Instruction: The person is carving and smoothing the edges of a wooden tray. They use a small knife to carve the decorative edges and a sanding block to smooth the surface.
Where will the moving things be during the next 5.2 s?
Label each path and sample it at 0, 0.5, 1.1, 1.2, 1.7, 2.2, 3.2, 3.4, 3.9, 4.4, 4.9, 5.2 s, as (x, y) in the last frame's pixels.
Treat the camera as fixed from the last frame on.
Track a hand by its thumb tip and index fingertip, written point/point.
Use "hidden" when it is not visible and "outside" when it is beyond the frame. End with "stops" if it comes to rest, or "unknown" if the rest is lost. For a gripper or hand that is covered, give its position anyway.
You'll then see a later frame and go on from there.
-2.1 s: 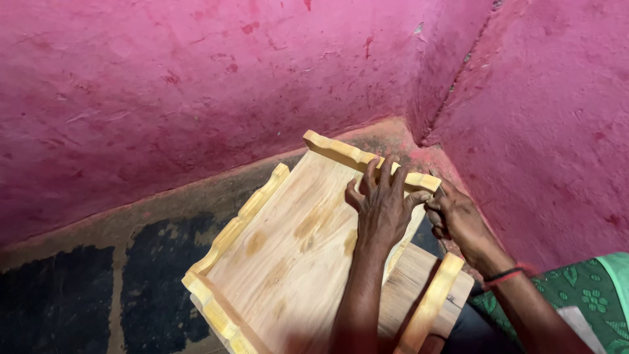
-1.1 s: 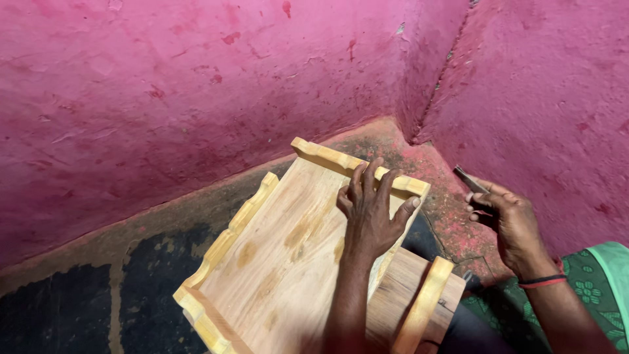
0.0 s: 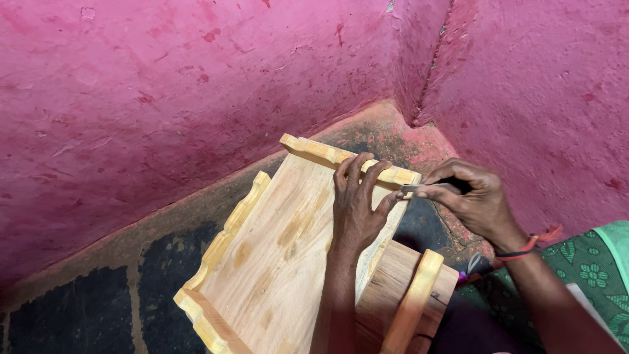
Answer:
wooden tray with scalloped edges: (285, 253) (285, 255) (285, 255) (284, 254) (282, 255) (285, 253) (290, 266) (290, 278) (293, 296) (308, 315) (316, 313) (315, 315)
small folded piece of sandpaper: (415, 188) (406, 196) (406, 189) (409, 186) (407, 189) (408, 197) (394, 152) (400, 166) (416, 210) (462, 277) (432, 170) (375, 175)
left hand: (403, 195)/(386, 165) (397, 188)/(390, 164) (400, 192)/(387, 165) (400, 190)/(388, 165) (397, 189)/(387, 164) (397, 187)/(386, 165) (402, 200)/(395, 176) (394, 213)/(398, 201) (317, 168)/(286, 161) (358, 177)/(347, 180) (366, 184)/(354, 179) (370, 189)/(357, 185)
right hand: (425, 194)/(427, 188) (416, 192)/(421, 191) (423, 190)/(427, 184) (425, 185)/(429, 179) (417, 187)/(414, 169) (413, 207)/(412, 172) (394, 155)/(386, 164) (410, 176)/(399, 179) (419, 219)/(408, 225) (459, 272)/(443, 272) (446, 177)/(431, 170) (387, 175)/(375, 170)

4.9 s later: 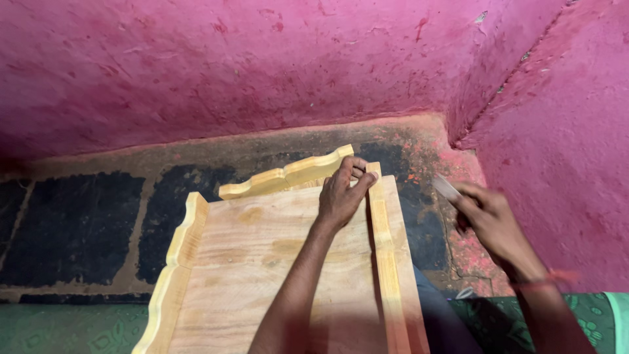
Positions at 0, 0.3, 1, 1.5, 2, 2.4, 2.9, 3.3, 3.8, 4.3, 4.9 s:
wooden tray with scalloped edges: (287, 277) (285, 278) (284, 271) (283, 266) stops
small folded piece of sandpaper: (446, 189) (388, 173) (396, 180) (387, 173) (379, 166) (383, 171) (381, 164) (373, 166) (380, 165) (386, 168) (390, 169)
right hand: (457, 199)/(445, 189) (399, 176)/(390, 169) (406, 186)/(390, 172) (405, 185)/(388, 172) (406, 181)/(385, 166) (408, 182)/(386, 170) (409, 175)/(384, 163) (393, 176)/(382, 165) (391, 176)/(381, 162) (396, 179)/(381, 167) (398, 181)/(384, 169)

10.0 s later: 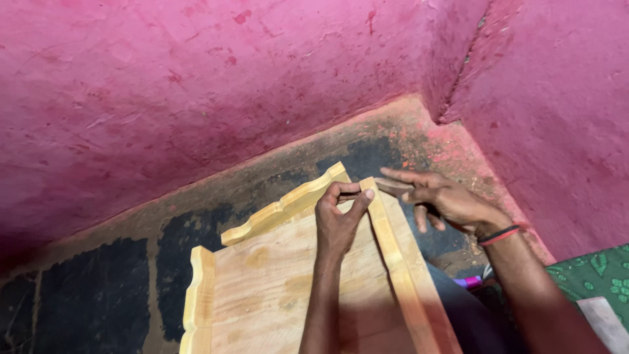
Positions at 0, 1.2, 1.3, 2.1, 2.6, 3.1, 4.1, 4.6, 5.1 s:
small folded piece of sandpaper: (392, 186) (381, 176) (387, 173) (376, 172) (385, 170) (378, 175) (385, 176) (380, 172) (394, 178)
right hand: (403, 193)/(380, 167) (400, 189)/(376, 160) (398, 187)/(376, 164) (400, 188)/(376, 163) (406, 183)/(378, 163) (403, 179)/(379, 164) (404, 182)/(377, 165) stops

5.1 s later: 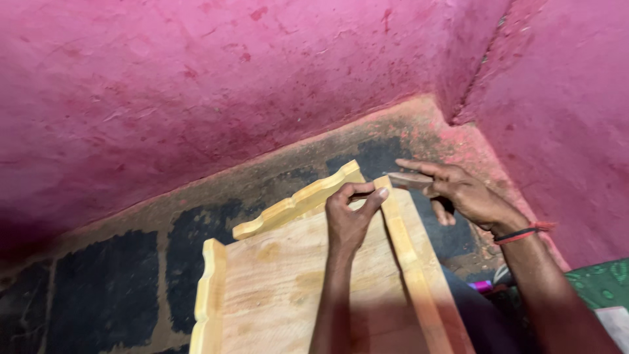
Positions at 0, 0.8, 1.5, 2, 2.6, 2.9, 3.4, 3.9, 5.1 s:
small folded piece of sandpaper: (406, 180) (395, 175) (395, 180) (408, 185) (400, 187) (402, 185) (399, 192) (398, 186) (401, 186)
right hand: (412, 187)/(389, 168) (412, 187)/(388, 165) (417, 196)/(391, 173) (415, 195)/(392, 175) (405, 187)/(389, 181) (406, 185)/(399, 181) (406, 193)/(392, 187) (404, 188)/(394, 185) (405, 188)/(399, 179)

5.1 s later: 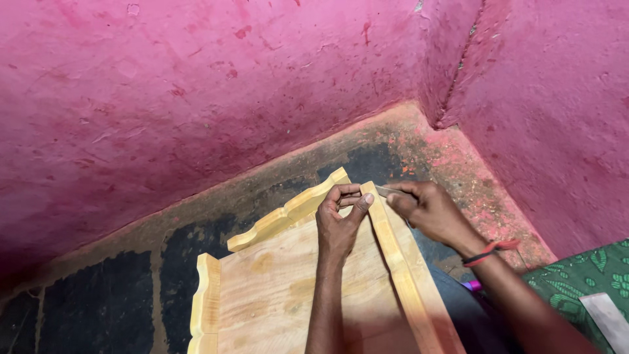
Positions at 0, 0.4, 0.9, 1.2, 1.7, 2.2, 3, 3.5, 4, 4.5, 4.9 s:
small folded piece of sandpaper: (388, 192) (385, 193) (388, 197) (383, 191) (387, 187) (376, 171) (381, 185) (387, 194) (386, 185) (376, 171) (375, 181)

